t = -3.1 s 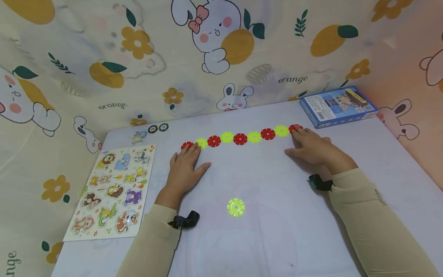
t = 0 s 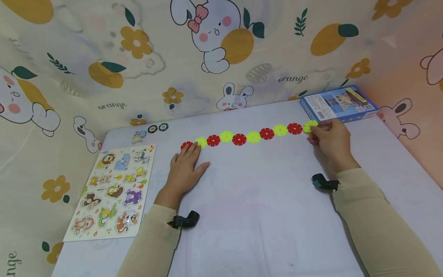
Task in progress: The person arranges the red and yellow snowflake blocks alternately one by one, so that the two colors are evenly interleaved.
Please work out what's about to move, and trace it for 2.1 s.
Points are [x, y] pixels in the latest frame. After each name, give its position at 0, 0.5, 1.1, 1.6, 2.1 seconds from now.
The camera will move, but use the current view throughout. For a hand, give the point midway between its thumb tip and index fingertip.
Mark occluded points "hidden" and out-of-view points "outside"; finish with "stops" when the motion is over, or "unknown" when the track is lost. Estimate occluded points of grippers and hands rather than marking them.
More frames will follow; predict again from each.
right hand: [319, 126] [312, 129] [294, 138] [290, 140] [286, 138]

